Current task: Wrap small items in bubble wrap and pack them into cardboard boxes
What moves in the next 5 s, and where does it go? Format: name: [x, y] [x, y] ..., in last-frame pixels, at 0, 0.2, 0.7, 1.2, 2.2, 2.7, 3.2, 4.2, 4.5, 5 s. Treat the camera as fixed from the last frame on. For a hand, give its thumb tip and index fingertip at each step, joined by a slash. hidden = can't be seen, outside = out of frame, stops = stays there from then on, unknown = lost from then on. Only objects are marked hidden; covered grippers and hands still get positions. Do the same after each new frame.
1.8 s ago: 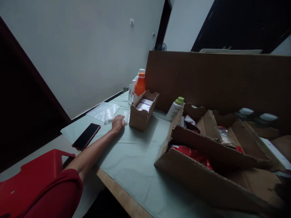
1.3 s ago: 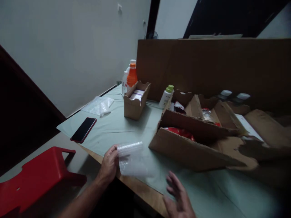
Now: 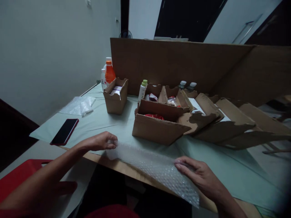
narrow bubble wrap strip: [152, 167] [139, 153] [134, 151] [134, 150] [125, 151] [122, 145] [123, 134] [120, 136] [118, 140] [118, 141]
left hand: [115, 148]/[115, 149] [111, 141]/[114, 137] [131, 166]/[136, 146] [114, 155]/[118, 142] [109, 121]/[112, 116] [109, 143]/[121, 137] [117, 147]/[118, 138] [115, 147]/[117, 140] [113, 155]/[118, 147] [110, 155]/[115, 147]
right hand: [175, 163]/[174, 167] [161, 149]/[160, 152] [136, 154]/[131, 144] [160, 162]/[159, 152] [141, 171]/[138, 158] [128, 168]/[125, 166] [137, 161]/[135, 152] [127, 154]/[121, 149] [126, 154]/[121, 152] [125, 152]/[121, 149]

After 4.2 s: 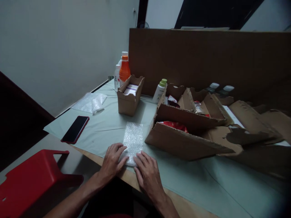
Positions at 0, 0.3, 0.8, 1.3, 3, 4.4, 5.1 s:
cardboard box of red snack packets: [187, 135] [187, 135] [187, 135] [187, 135] [186, 137] [188, 140] [176, 119]
narrow bubble wrap strip: [133, 144] [131, 150] [130, 150] [131, 151] [234, 128] [205, 141] [198, 133]
left hand: [125, 155]/[128, 148] [123, 165]/[129, 157] [119, 165]/[126, 156] [124, 154]/[125, 146] [149, 134]/[151, 125] [162, 140]/[155, 121] [147, 119]/[144, 102]
right hand: [139, 166]/[132, 159] [138, 167]/[133, 163] [137, 165]/[132, 160] [134, 164]/[130, 157] [247, 131]/[251, 128] [219, 157]/[217, 146] [219, 140]/[197, 135]

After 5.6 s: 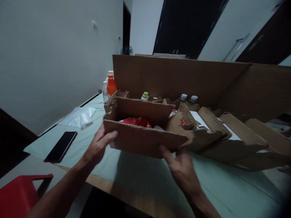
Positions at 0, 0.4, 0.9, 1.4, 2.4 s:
cardboard box of red snack packets: [143, 130] [144, 146] [122, 139] [126, 130] [136, 112]
cardboard box of white and purple cartons: [114, 99] [114, 99] [114, 99] [114, 99] [118, 106]
narrow bubble wrap strip: [158, 128] [160, 142] [132, 126] [132, 119] [138, 104]
left hand: [117, 130]/[115, 117] [122, 150]/[114, 132] [115, 175]/[100, 156] [129, 167]/[115, 149] [113, 112]/[116, 110]
right hand: [160, 144]/[159, 135] [161, 154]/[160, 154] [139, 132]/[143, 123] [140, 133]/[137, 128] [143, 133]/[139, 137]

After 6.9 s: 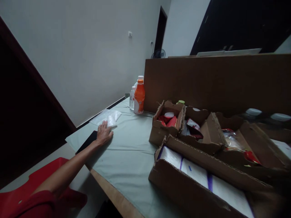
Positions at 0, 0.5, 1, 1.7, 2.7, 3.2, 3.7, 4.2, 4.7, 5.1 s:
wider bubble wrap sheet: [111, 120] [124, 138] [121, 211] outside outside [157, 216] outside outside [242, 213] [219, 185]
left hand: [114, 132]/[114, 128] [115, 136]/[117, 135] [119, 206]/[126, 206] [120, 193]/[125, 197] [136, 217]/[145, 193] outside/[151, 215] [132, 179]/[134, 169] [125, 207]/[136, 198] [157, 190]/[165, 169] [181, 155]/[164, 159]

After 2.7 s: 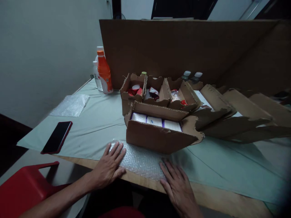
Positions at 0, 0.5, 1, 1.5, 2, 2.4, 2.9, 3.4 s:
wider bubble wrap sheet: [140, 161] [137, 159] [138, 161] [141, 167] [174, 125] [167, 120] [163, 123] [169, 124]
left hand: [123, 168]/[126, 151] [126, 178]/[132, 161] [115, 147]/[116, 139] [112, 166]/[120, 156] [128, 139]/[129, 118] [144, 110]/[132, 117] [149, 119]/[136, 126] [157, 121]/[142, 129]
right hand: [164, 178]/[160, 163] [152, 179]/[144, 167] [162, 163]/[163, 158] [162, 177]/[161, 162] [202, 157]/[210, 139] [191, 126]/[197, 138] unknown

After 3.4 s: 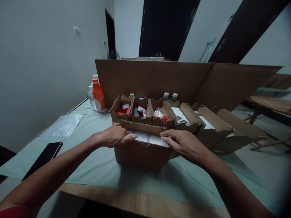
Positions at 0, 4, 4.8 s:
cardboard box of white and purple cartons: [143, 148] [105, 113] [105, 113]
wider bubble wrap sheet: [148, 138] [106, 106] [106, 106]
left hand: [137, 136]/[127, 144] [116, 129]/[104, 125] [115, 137]/[113, 132]

